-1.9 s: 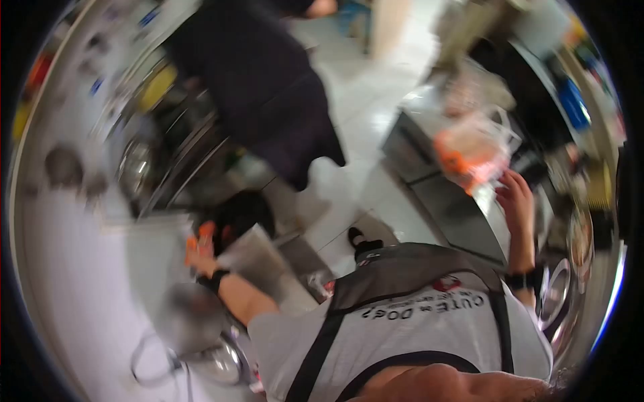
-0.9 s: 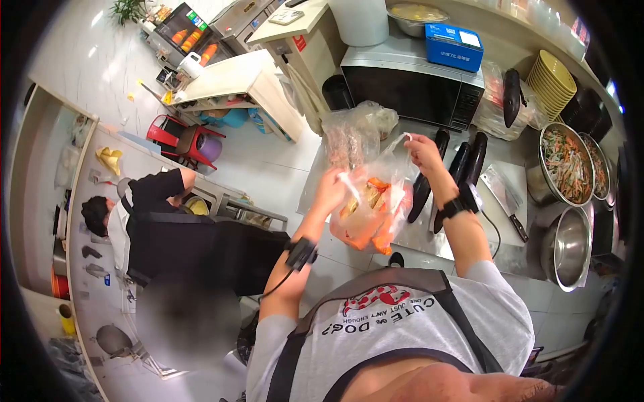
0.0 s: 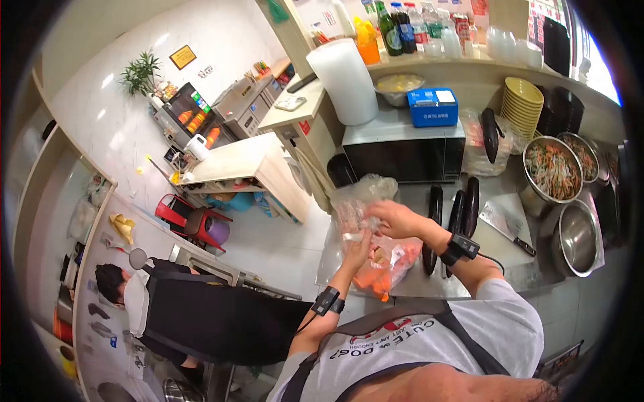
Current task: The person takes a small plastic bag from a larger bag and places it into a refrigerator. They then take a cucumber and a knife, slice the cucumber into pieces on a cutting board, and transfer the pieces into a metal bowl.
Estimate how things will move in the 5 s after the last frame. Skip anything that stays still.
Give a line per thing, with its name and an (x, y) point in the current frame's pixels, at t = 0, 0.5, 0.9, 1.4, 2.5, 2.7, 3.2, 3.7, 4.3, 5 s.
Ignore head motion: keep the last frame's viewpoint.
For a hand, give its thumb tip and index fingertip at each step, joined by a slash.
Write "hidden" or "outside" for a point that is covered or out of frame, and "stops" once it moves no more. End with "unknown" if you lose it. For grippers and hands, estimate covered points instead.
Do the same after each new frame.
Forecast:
plastic bag of orange food packets: (385, 265) (385, 266) (386, 267) (383, 262) (388, 267) (390, 270) (391, 270) (386, 268) (378, 271) (266, 253)
left hand: (369, 229)/(373, 229) (375, 245)/(376, 242) (369, 241)/(368, 240) (379, 288)/(379, 279) (371, 251)/(370, 248) (372, 252)/(373, 248) (376, 257)/(376, 251) (378, 271)/(378, 268) (365, 264)/(363, 262) (250, 239)/(251, 240)
right hand: (378, 231)/(367, 223) (372, 232)/(370, 233) (370, 234)/(374, 238) (389, 221)/(394, 218) (384, 251)/(372, 247) (382, 250)/(379, 246) (378, 254)/(372, 253) (384, 255)/(380, 254) (388, 218)/(383, 215) (408, 249)/(408, 246)

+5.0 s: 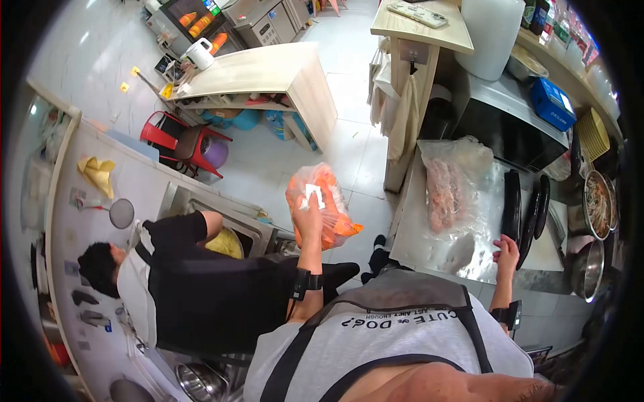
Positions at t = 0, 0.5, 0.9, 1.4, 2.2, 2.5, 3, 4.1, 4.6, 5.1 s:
plastic bag of orange food packets: (320, 208) (308, 201) (315, 155) (311, 76) (337, 18) (345, 11) outside outside outside (298, 5)
stainless steel refrigerator door: hidden (282, 24) (282, 24) (282, 24) (282, 24) (282, 24) (282, 24) (279, 18) (285, 13) (287, 11)
left hand: (313, 195)/(310, 195) (298, 188)/(286, 185) (317, 150)/(312, 149) (324, 81)/(328, 82) (333, 22)/(334, 16) (300, 22)/(296, 24) (298, 6)/(298, 9) (286, 5)/(282, 7) (299, 7)/(297, 7) (314, 14)/(315, 17)
right hand: (503, 240)/(501, 236) (494, 191)/(491, 187) (381, 156)/(377, 149) (327, 87)/(330, 66) (334, 18)/(333, 17) (348, 11)/(348, 12) outside outside outside (297, 4)/(298, 6)

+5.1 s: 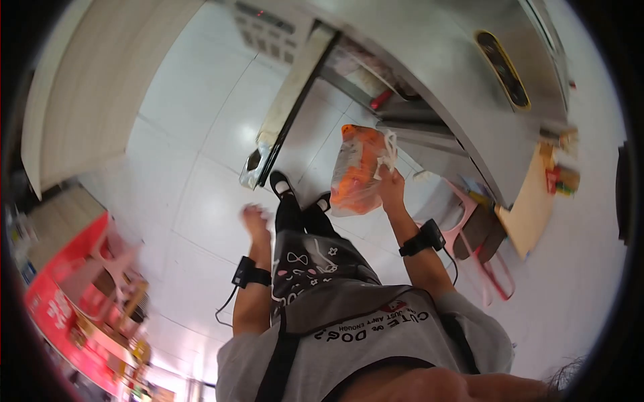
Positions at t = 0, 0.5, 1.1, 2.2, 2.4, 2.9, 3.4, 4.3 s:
plastic bag of orange food packets: (359, 169) (343, 131) (374, 78) (375, 63) stops
clear food bag with yellow label: hidden hidden hidden hidden hidden (367, 80) (376, 79) (380, 71)
left hand: (259, 203)/(257, 199) (337, 159)/(335, 154) (371, 84)/(365, 75) (344, 149)/(342, 143) (310, 191)/(303, 190) (312, 174)/(311, 170) (311, 156)/(311, 151) (319, 159)/(320, 153)
right hand: (383, 166)/(378, 165) (370, 137)/(370, 139) (406, 84)/(408, 83) (386, 130)/(385, 123) (380, 143)/(379, 135) (375, 123)/(376, 118) (379, 90)/(388, 87) (381, 78)/(397, 72)

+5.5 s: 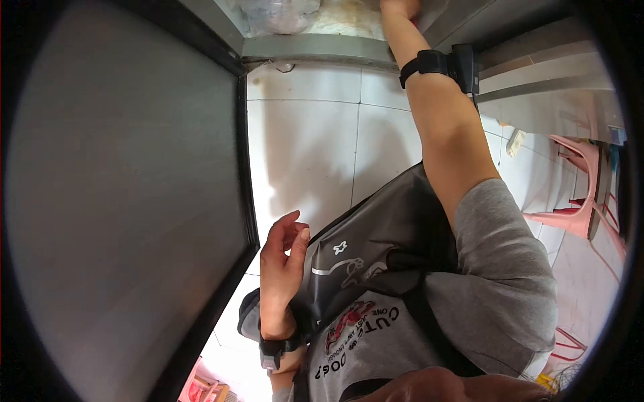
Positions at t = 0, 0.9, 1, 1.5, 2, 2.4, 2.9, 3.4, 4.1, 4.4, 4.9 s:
clear food bag with yellow label: (350, 12) (349, 1) outside (366, 0) outside outside outside outside (358, 1) stops
left hand: (305, 233)/(297, 217) (336, 243)/(322, 222) (340, 239)/(328, 218) (333, 242)/(323, 220) (341, 236)/(327, 213) (335, 236)/(321, 216) (293, 225)/(296, 209) (285, 229)/(291, 215) (295, 225)/(302, 212) (301, 224)/(306, 212) (310, 214)/(316, 203)
right hand: outside outside (344, 8)/(340, 0) (347, 41)/(357, 38) (340, 40)/(349, 25) (333, 23)/outside (305, 75)/(314, 73) (360, 10)/(368, 14) outside outside outside

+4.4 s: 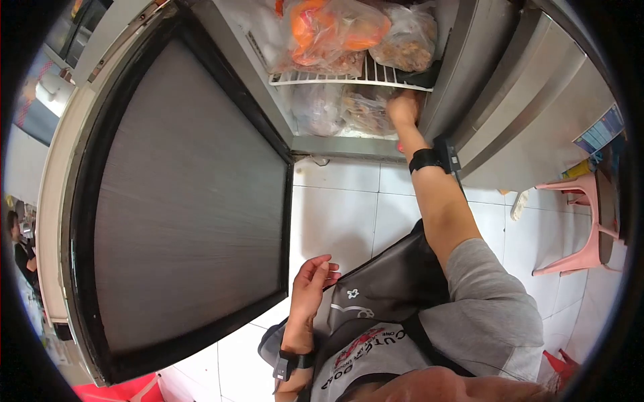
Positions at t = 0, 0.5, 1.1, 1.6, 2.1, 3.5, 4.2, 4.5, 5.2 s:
stainless steel refrigerator door: (186, 206) (186, 206) (186, 206) (186, 206) (186, 206) (186, 206) (186, 206) (186, 206) (277, 114)
red sausage tube: (401, 147) (401, 147) (401, 147) (401, 147) (401, 147) (401, 147) (401, 147) (402, 124) (395, 57)
left hand: (325, 263)/(329, 258) (332, 259)/(337, 255) (336, 259)/(341, 255) (330, 252)/(335, 248) (334, 251)/(338, 249) (378, 115)/(349, 107) (345, 244)/(348, 245) (297, 323)/(296, 318) (412, 300)/(347, 257)
right hand: (391, 91)/(402, 96) (396, 87)/(400, 93) (391, 90)/(395, 91) (378, 107)/(377, 108) (397, 88)/(395, 85) (375, 128)/(385, 97) (379, 180)/(384, 178) (394, 164)/(391, 151) (570, 192)/(558, 204)

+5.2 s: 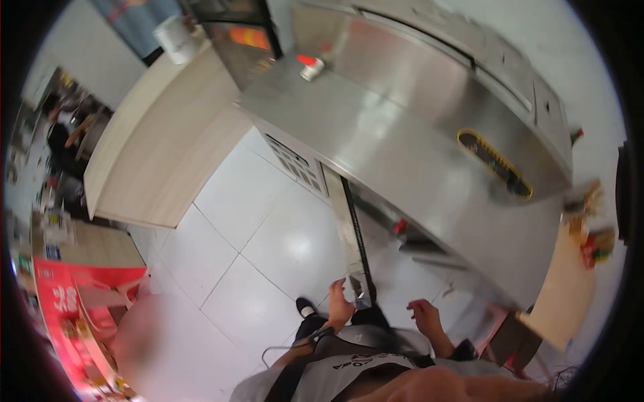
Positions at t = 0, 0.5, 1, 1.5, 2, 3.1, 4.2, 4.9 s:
stainless steel refrigerator door: (349, 236) (365, 222) (322, 249) hidden hidden hidden hidden hidden
left hand: (354, 300)/(344, 279) (405, 260)/(406, 222) (236, 347)/(235, 348) (229, 385)/(232, 387) (158, 356)/(165, 357) (63, 178)/(67, 177) (56, 213)/(54, 218) (59, 217)/(58, 221)
right hand: (415, 305)/(411, 305) (458, 291)/(454, 289) (348, 285)/(357, 280) (150, 221)/(154, 197) (81, 206)/(82, 198) (66, 156)/(68, 153) (46, 181)/(47, 181) (48, 193)/(50, 193)

